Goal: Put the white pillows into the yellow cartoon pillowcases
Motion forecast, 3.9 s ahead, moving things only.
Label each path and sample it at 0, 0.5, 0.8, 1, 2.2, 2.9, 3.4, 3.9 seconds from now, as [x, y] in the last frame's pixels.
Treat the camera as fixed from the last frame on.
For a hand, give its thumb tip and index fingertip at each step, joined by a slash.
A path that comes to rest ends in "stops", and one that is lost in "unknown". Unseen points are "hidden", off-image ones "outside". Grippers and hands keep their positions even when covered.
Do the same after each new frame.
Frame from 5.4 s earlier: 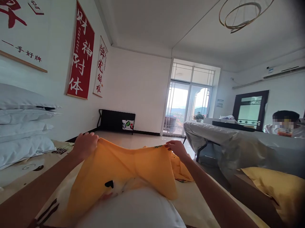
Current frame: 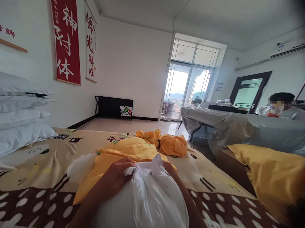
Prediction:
yellow cartoon pillowcase: [122, 157] [122, 157] [122, 157] [122, 157] [122, 157] [122, 157] [115, 169] [123, 164]
white pillow: [145, 198] [139, 203] [139, 205] [141, 209] [150, 206] [147, 193] [170, 188] [165, 195]
left hand: [133, 172]/[134, 178] [137, 177]/[139, 173] [139, 176]/[143, 185] [141, 176]/[146, 184] [166, 151]/[165, 161] [160, 166]/[158, 172] unknown

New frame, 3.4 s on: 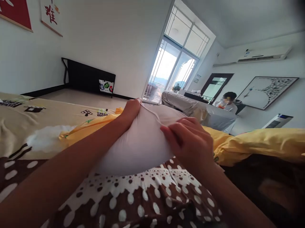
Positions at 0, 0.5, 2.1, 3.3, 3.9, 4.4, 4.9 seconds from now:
yellow cartoon pillowcase: [88, 129] [100, 134] hidden [105, 130] [102, 131] [100, 133] [103, 137]
white pillow: [141, 142] [136, 155] [130, 149] [139, 157] [127, 157] [131, 162] [141, 163]
right hand: [163, 127]/[167, 138] [137, 127]/[144, 123] [127, 131]/[130, 135] [140, 145]/[138, 147] [127, 134]/[124, 134] [130, 142]/[131, 147] [146, 150]/[142, 149]

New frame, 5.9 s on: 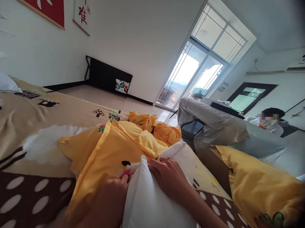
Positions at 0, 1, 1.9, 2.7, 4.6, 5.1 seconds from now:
yellow cartoon pillowcase: [110, 154] [108, 153] [106, 151] [98, 153] [112, 149] [116, 154]
white pillow: [160, 193] [147, 214] [147, 218] [151, 209] [159, 200] [157, 194]
left hand: [126, 183]/[130, 179] [128, 191]/[122, 193] [127, 181]/[130, 188] [139, 184]/[133, 173] [135, 176]/[132, 181] [132, 194]/[133, 193]
right hand: [150, 165]/[153, 174] [156, 186]/[156, 193] [146, 175]/[145, 181] [150, 164]/[150, 168] [157, 191]/[160, 161] [142, 177]/[151, 168]

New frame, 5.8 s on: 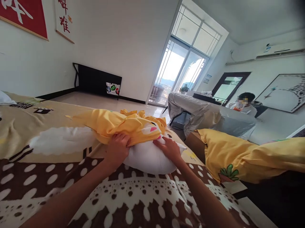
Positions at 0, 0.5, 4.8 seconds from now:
yellow cartoon pillowcase: [119, 125] [123, 122] [107, 140]
white pillow: [150, 155] [157, 155] [64, 218]
left hand: [126, 141]/[129, 144] [143, 143]/[143, 148] [81, 175]/[81, 186]
right hand: [153, 139]/[159, 142] [165, 137]/[166, 140] outside

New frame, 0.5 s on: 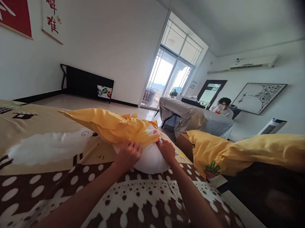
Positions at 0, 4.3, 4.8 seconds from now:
yellow cartoon pillowcase: [117, 127] [103, 145] [102, 158]
white pillow: [150, 157] [63, 222] [71, 224]
left hand: [137, 147]/[137, 151] [77, 181]/[76, 192] [80, 196]/[70, 206]
right hand: [157, 140]/[158, 142] outside unknown

